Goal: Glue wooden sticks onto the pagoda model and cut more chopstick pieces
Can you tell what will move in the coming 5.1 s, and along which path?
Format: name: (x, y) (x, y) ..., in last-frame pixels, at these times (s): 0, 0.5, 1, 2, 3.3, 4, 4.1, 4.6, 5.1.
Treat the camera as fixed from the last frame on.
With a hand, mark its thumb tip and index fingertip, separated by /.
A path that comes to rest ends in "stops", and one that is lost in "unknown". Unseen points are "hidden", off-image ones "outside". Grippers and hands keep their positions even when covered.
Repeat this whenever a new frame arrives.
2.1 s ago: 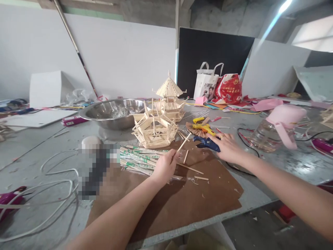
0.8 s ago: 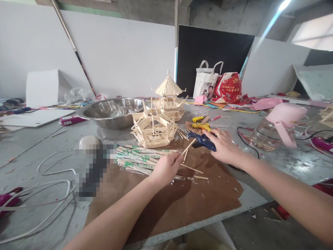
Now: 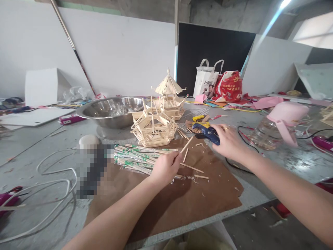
blue cutting pliers: (210, 134) (207, 147) (213, 152) (197, 162) hidden (194, 128) (196, 127) (202, 127) (207, 130)
medium wooden stick piece: (186, 146) (178, 140) (175, 135) (176, 138) (176, 138) (176, 139) (176, 139) (175, 138) (185, 141)
left hand: (180, 155)/(179, 165) (175, 149)/(175, 158) (173, 147)/(171, 157) (185, 153)/(174, 158) (176, 151)/(169, 158) (176, 152)/(169, 159) (176, 152)/(169, 159) (177, 150)/(175, 156) (181, 152)/(174, 164)
right hand: (215, 142)/(210, 127) (204, 153)/(211, 143) (205, 140)/(214, 139) (208, 188)/(204, 199) unknown

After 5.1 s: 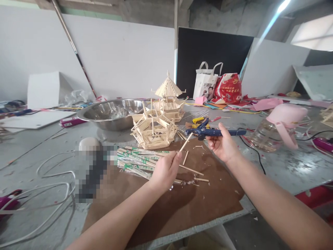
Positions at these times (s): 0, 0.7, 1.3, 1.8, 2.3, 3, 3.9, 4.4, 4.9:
blue cutting pliers: (207, 132) (204, 138) (206, 145) (196, 168) (210, 151) (222, 152) stops
medium wooden stick piece: (185, 144) (184, 146) (175, 138) (187, 150) (185, 145) (187, 149) (183, 158) (191, 152) (198, 148)
left hand: (180, 154)/(174, 166) (180, 155)/(175, 167) (175, 150)/(172, 161) (185, 156)/(178, 171) (179, 152)/(176, 161) (180, 155)/(180, 160) (181, 160)/(179, 164) (177, 157)/(175, 161) (177, 156)/(177, 159)
right hand: (219, 124)/(213, 133) (215, 130)/(207, 138) (214, 133)/(209, 141) (198, 147)/(194, 159) (216, 138)/(213, 144) (225, 161)/(217, 167) (187, 159)/(187, 160) (197, 146)/(194, 145) (194, 142)/(195, 144)

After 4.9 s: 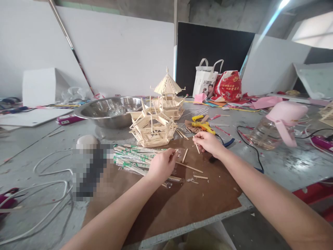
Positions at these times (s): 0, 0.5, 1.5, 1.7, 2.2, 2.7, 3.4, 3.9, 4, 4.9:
medium wooden stick piece: (197, 146) (188, 157) (191, 158) (191, 158) (191, 158) (191, 158) (191, 158) (191, 158) (190, 160) (179, 157)
long wooden chopstick: (189, 167) (189, 167) (189, 167) (189, 167) (183, 161) (196, 150) (186, 140) (178, 122) (179, 124) (180, 126)
short wooden stick piece: (200, 177) (200, 177) (200, 177) (200, 177) (200, 177) (200, 177) (195, 168) hidden hidden hidden
left hand: (176, 154)/(176, 157) (177, 149)/(177, 157) (172, 144)/(173, 146) (172, 146)/(172, 147) (174, 154)/(176, 150) (173, 156)/(173, 157) (170, 149)/(168, 153) (169, 144)/(170, 147) (171, 145)/(172, 149) (172, 148)/(173, 152)
right hand: (193, 140)/(194, 142) (186, 149)/(190, 155) (192, 133)/(189, 131) (189, 140)/(186, 137) (193, 165)/(193, 167) (194, 148)/(192, 152) (201, 171)/(200, 172) (195, 152)/(183, 151) (195, 156)/(184, 157) (186, 160)/(186, 161)

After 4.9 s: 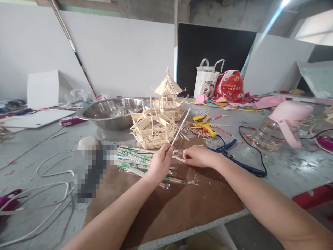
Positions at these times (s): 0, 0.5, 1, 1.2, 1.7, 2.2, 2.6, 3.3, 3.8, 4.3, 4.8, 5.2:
medium wooden stick piece: (180, 159) (186, 160) (186, 160) (186, 160) (186, 160) (186, 160) (186, 160) (186, 160) (186, 160) (186, 159) (187, 147) (183, 155)
long wooden chopstick: (181, 128) (180, 130) (172, 139) (170, 143) (169, 146) (179, 147) (182, 158) (182, 157) (184, 152) (188, 152) (186, 154) (189, 153)
short wooden stick piece: hidden hidden hidden hidden (191, 134) (183, 150) (182, 154) (182, 158) (183, 158) (184, 158) (181, 150) (180, 154)
left hand: (173, 149)/(174, 153) (172, 149)/(173, 152) (166, 154)/(169, 146) (165, 157)/(170, 150) (168, 159)/(169, 159) (177, 157)/(176, 152) (175, 154)/(176, 155) (178, 159)/(181, 158) (177, 166)/(179, 155) (172, 160)/(174, 154) (180, 155)/(180, 153) (185, 156)/(185, 159)
right hand: (187, 161)/(187, 163) (202, 136)/(197, 135) (201, 136)/(197, 134) (200, 137)/(198, 138) (198, 128)/(197, 130) (193, 146)/(191, 145) (189, 154)/(189, 156) (186, 161)/(184, 160) (189, 161)/(190, 161) (189, 163)/(188, 162) (186, 153)/(188, 154) (182, 160)/(182, 161)

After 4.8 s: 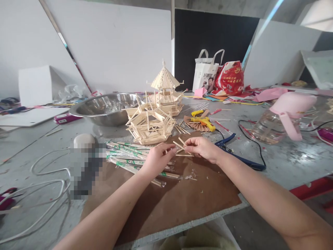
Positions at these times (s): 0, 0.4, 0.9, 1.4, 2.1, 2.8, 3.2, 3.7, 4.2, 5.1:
medium wooden stick piece: (182, 142) (178, 151) (179, 155) (179, 155) (177, 154) (178, 152) (179, 155) (179, 155) stops
long wooden chopstick: (182, 150) (185, 148) (188, 147) (188, 147) (185, 148) hidden hidden (191, 144) stops
short wooden stick piece: (185, 156) hidden hidden hidden (184, 152) (179, 151) (180, 155) stops
short wooden stick piece: (178, 145) (176, 149) (177, 155) (178, 155) (175, 154) (176, 153) (178, 155) (178, 155) stops
left hand: (176, 150)/(176, 149) (181, 152)/(181, 155) (180, 156)/(179, 161) (180, 156)/(179, 161) (180, 152)/(179, 156) (181, 151)/(178, 155) (179, 155)/(177, 162) (178, 157)/(177, 162) stops
right hand: (183, 149)/(184, 150) (179, 156)/(178, 157) (182, 160)/(180, 163) (183, 157)/(180, 158) (187, 152)/(188, 154) (179, 153)/(180, 153) (182, 156)/(180, 156) (183, 157)/(180, 156) (184, 158)/(181, 157) (184, 159)/(182, 159)

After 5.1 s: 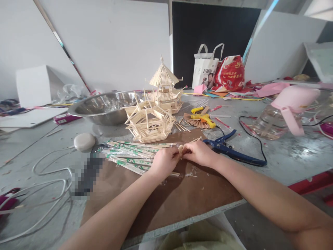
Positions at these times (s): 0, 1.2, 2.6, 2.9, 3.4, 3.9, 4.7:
long wooden chopstick: (191, 142) hidden hidden hidden hidden (187, 147) (188, 148)
left hand: (178, 155)/(178, 161) (187, 157)/(186, 164) (185, 157)/(177, 165) (184, 157)/(176, 166) (184, 156)/(182, 163) (182, 155)/(182, 162) (179, 155)/(177, 163)
right hand: (184, 156)/(182, 156) (180, 149)/(183, 150) (179, 155)/(179, 155) (178, 157)/(179, 156) (179, 152)/(181, 154) (203, 152)/(199, 133) (229, 152)/(223, 146)

